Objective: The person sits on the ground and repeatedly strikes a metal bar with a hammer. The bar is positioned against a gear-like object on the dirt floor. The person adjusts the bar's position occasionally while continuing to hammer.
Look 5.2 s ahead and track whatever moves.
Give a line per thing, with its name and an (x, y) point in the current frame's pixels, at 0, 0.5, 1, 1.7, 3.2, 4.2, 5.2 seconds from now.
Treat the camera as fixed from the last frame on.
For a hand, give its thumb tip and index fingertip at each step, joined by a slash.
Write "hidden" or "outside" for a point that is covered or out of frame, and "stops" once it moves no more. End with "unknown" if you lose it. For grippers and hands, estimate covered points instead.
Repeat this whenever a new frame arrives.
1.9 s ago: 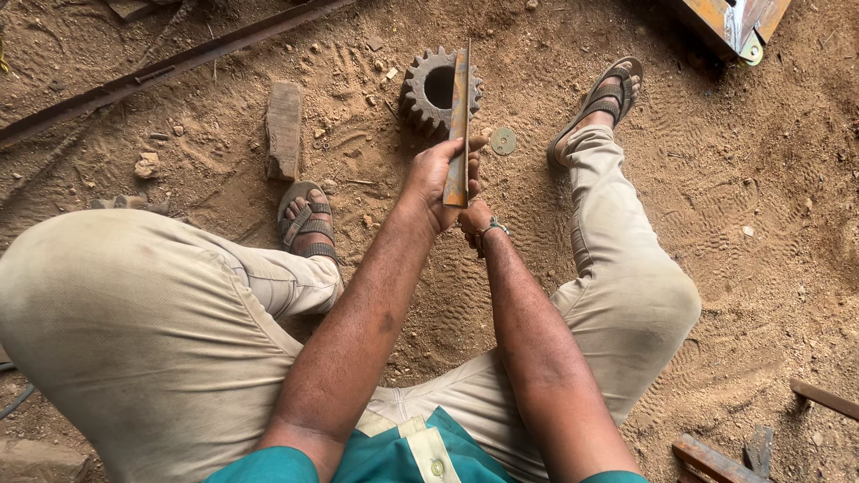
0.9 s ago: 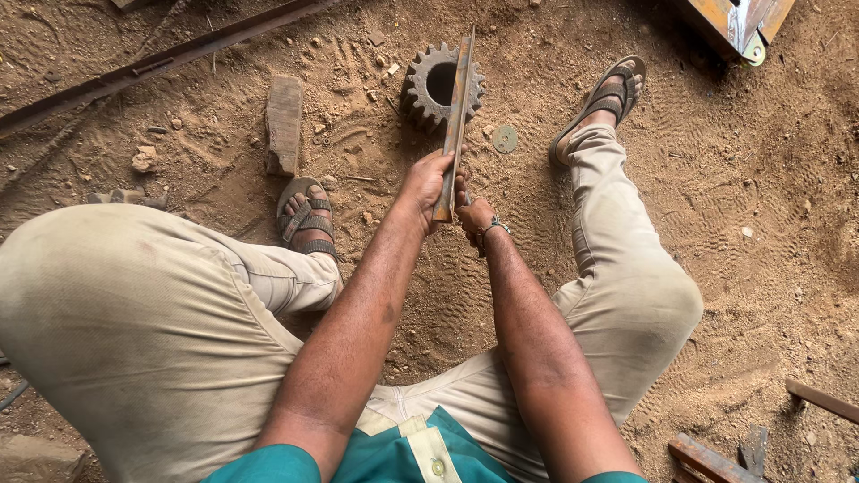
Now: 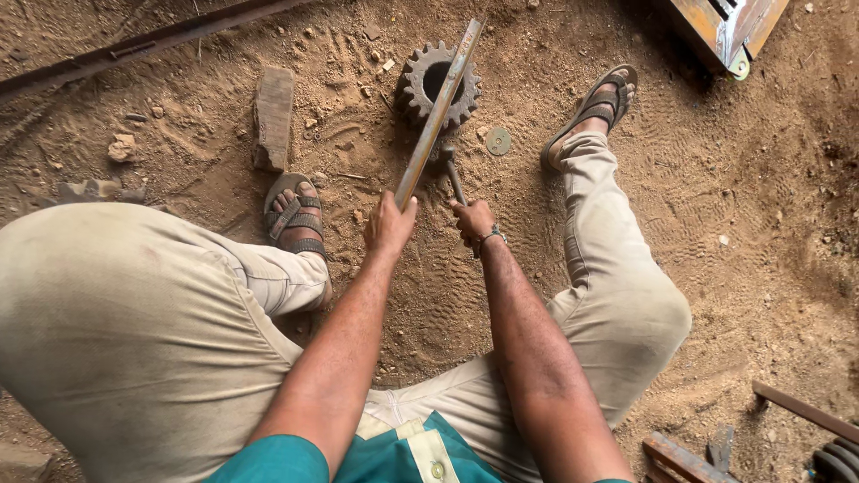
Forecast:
rusty angle iron bar: (438, 118) (442, 108) (441, 97) (439, 102) (431, 115) (432, 121) (448, 111)
hammer: (455, 181) (478, 158) (465, 131) (467, 132) (495, 81) (483, 115) (463, 152)
left hand: (412, 203)/(393, 200) (410, 193)/(396, 205) (414, 182)/(407, 203) (409, 186)/(401, 203) (407, 200)/(400, 219) (404, 202)/(396, 222) (456, 167)/(457, 179)
right hand: (452, 205)/(457, 217) (468, 179)/(459, 198) (456, 162)/(451, 173) (461, 151)/(455, 169) (486, 114)/(479, 137) (474, 132)/(468, 156) (460, 175)/(449, 187)

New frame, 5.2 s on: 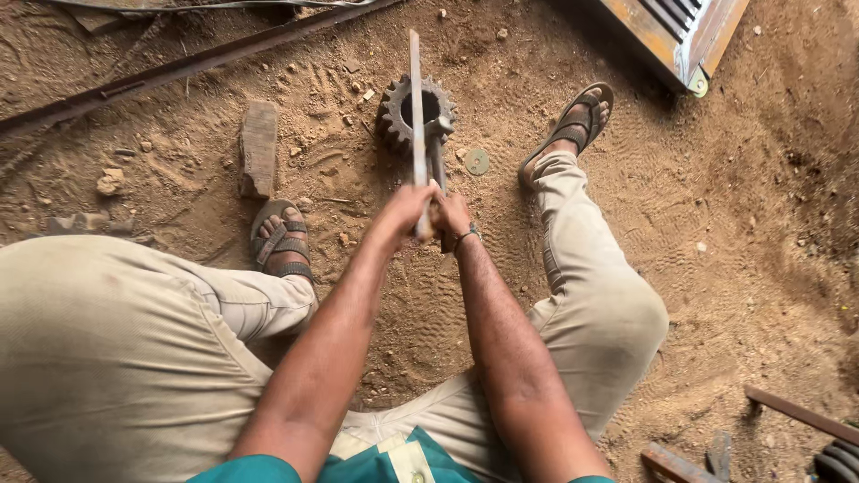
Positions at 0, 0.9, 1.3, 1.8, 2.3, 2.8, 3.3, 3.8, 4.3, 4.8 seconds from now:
rusty angle iron bar: (419, 131) (428, 127) (425, 120) (423, 107) (433, 127) (448, 135) (463, 140) (464, 144) (447, 134) (440, 137)
hammer: (439, 169) (442, 168) (444, 170) (440, 168) (443, 183) (447, 194) (445, 193) stops
left hand: (431, 185)/(433, 196) (446, 168)/(452, 178) (435, 153)/(443, 172) (421, 136)/(427, 160) (426, 145)/(433, 167) (450, 145)/(459, 168) (472, 150)/(479, 168) (475, 156)/(481, 171) (454, 156)/(458, 169) (435, 198)/(428, 195)
right hand: (438, 192)/(428, 204) (436, 201)/(429, 205) (441, 193)/(431, 201) (431, 191)/(425, 216) (434, 194)/(434, 217) (440, 205)/(434, 220) (449, 195)/(426, 197) (454, 204)/(424, 205) (435, 208)/(432, 218) (437, 202)/(434, 218)

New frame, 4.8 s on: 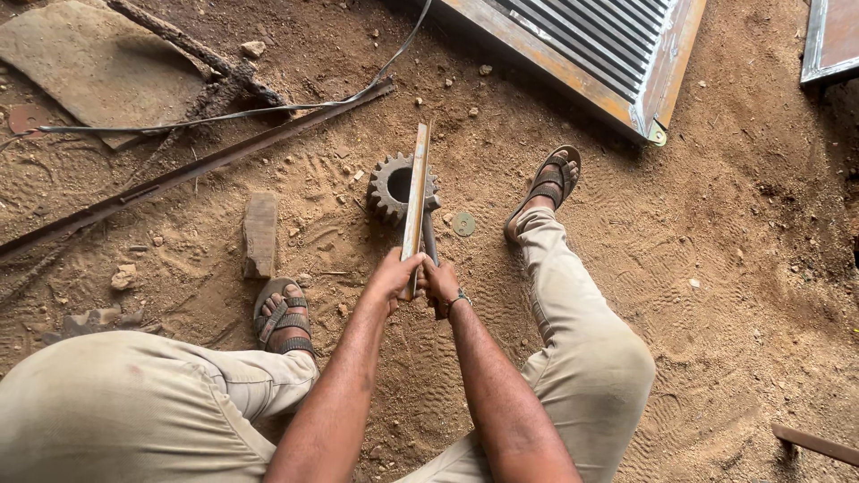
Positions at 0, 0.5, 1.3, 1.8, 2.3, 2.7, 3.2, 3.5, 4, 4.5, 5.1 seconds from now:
rusty angle iron bar: (416, 199) (409, 195) (410, 193) (407, 220) (412, 209) (397, 213) (391, 210) (391, 213) (391, 210) (386, 213) (380, 216)
hammer: (429, 241) (429, 238) (435, 231) (429, 239) (443, 220) (441, 188) (442, 199) (421, 200) (429, 190) (437, 196) (439, 189)
left hand: (418, 256)/(413, 253) (408, 266)/(393, 262) (393, 271)/(392, 284) (388, 294)/(381, 316) (389, 285)/(383, 318) (376, 292)/(374, 317) (373, 290)/(373, 315) (375, 294)/(373, 320) (374, 294)/(372, 319) (372, 294)/(374, 320) (370, 298)/(369, 327)
right hand: (424, 257)/(423, 273) (423, 254)/(428, 273) (430, 248)/(431, 263) (423, 257)/(430, 277) (436, 249)/(432, 251) (434, 214)/(434, 225) (436, 223)/(434, 236) (420, 223)/(425, 236) (425, 215)/(427, 231) (433, 213)/(431, 228) (438, 214)/(436, 236)

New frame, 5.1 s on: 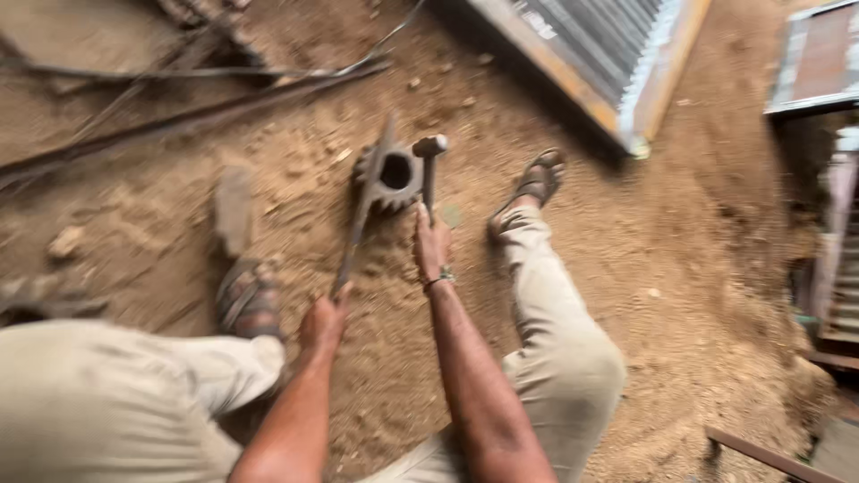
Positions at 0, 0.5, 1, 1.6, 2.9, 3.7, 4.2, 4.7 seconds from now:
rusty angle iron bar: (364, 204) (369, 213) (382, 200) (379, 196) (386, 185) (382, 188) stops
hammer: (428, 184) (421, 228) (417, 201) (416, 206) (450, 170) (416, 204) (432, 169) (449, 152)
left hand: (346, 288)/(341, 318) (345, 282)/(337, 312) (363, 271)/(351, 299) (366, 265)/(355, 290) (366, 268)/(359, 293) (364, 271)/(357, 294) stops
right hand: (425, 210)/(420, 232) (417, 245)/(414, 261) (418, 227)/(414, 243) (412, 227)/(407, 235) (443, 202)/(435, 220) (414, 213)/(415, 232) (432, 199)/(426, 217) (443, 189)/(434, 205)

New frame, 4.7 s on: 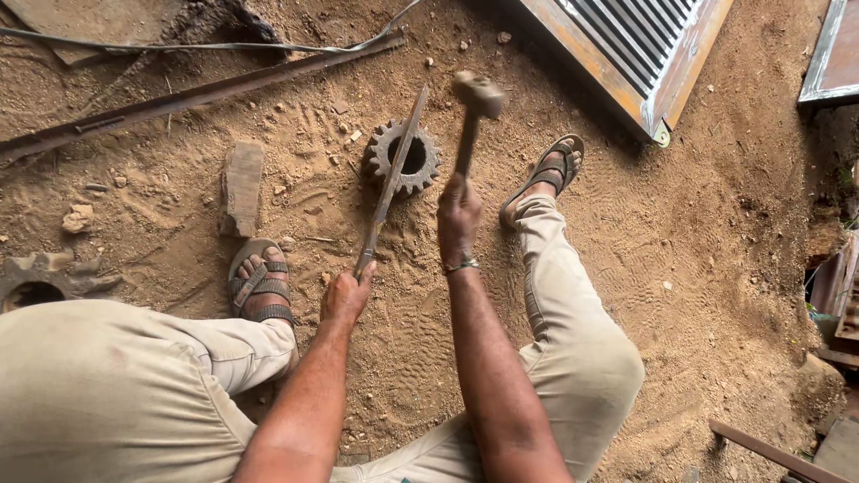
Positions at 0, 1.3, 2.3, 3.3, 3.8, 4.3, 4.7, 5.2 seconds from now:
rusty angle iron bar: (392, 180) (396, 185) (384, 172) (397, 176) (406, 173) (410, 184) (420, 183) (421, 190)
hammer: (466, 145) (435, 167) (470, 150) (437, 197) (432, 183) (431, 200) (473, 164) (470, 172)
left hand: (369, 266)/(363, 290) (372, 268)/(363, 291) (369, 260)/(359, 273) (383, 267)/(372, 259) (378, 271)/(372, 267) stops
right hand: (458, 183)/(447, 199) (436, 196)/(432, 213) (465, 185)/(451, 208) (436, 218)/(430, 235) (432, 210)/(425, 220) (430, 225)/(425, 240) (465, 200)/(452, 211) (467, 200)/(452, 216)

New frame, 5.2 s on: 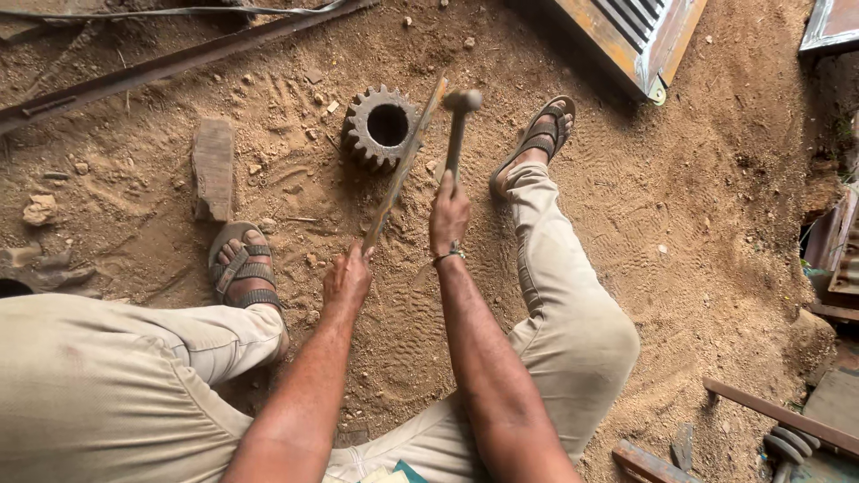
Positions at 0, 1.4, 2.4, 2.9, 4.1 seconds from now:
rusty angle iron bar: (404, 166) (400, 155) (398, 157) (387, 162) (396, 174)
hammer: (454, 145) (442, 150) (451, 149) (460, 138) (450, 126)
right hand: (451, 175)/(437, 192) (434, 186)/(424, 196) (445, 189)/(427, 202) (454, 178)/(438, 194) (440, 166)/(435, 172)

